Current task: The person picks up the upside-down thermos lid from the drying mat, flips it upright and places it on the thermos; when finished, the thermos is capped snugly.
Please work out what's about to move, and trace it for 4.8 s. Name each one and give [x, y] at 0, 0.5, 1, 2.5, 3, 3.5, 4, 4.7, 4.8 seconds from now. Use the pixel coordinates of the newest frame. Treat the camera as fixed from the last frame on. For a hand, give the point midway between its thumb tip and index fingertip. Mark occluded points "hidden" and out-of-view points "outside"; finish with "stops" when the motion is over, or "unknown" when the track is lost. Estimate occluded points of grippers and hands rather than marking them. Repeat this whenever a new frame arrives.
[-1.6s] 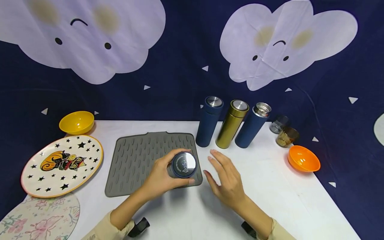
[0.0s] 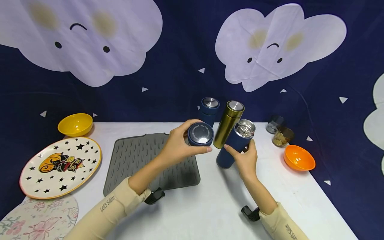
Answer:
dark blue thermos lid: [200, 135] [207, 132] [227, 131] [227, 134] stops
dark blue thermos body: [235, 145] [218, 153] [217, 155] stops
left hand: [208, 137] [215, 134] [234, 131] [225, 129] [230, 132] [228, 132] [229, 130] [229, 131] [230, 133]
right hand: [234, 141] [218, 149] [217, 149] stops

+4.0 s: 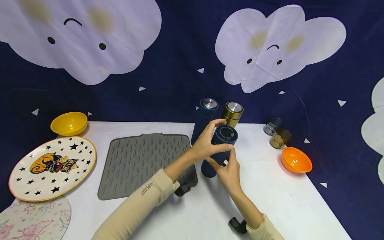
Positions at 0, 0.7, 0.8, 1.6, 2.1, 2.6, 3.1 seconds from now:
dark blue thermos lid: [225, 136] [226, 136] [225, 136] [225, 137] [225, 137] [223, 142] [254, 126]
dark blue thermos body: [216, 158] [216, 158] [216, 159] [216, 158] [215, 158] [214, 159] [240, 143]
left hand: [228, 131] [229, 133] [229, 135] [230, 138] [232, 140] [227, 151] [201, 148]
right hand: [216, 152] [215, 153] [215, 154] [215, 153] [216, 154] [213, 157] [240, 140]

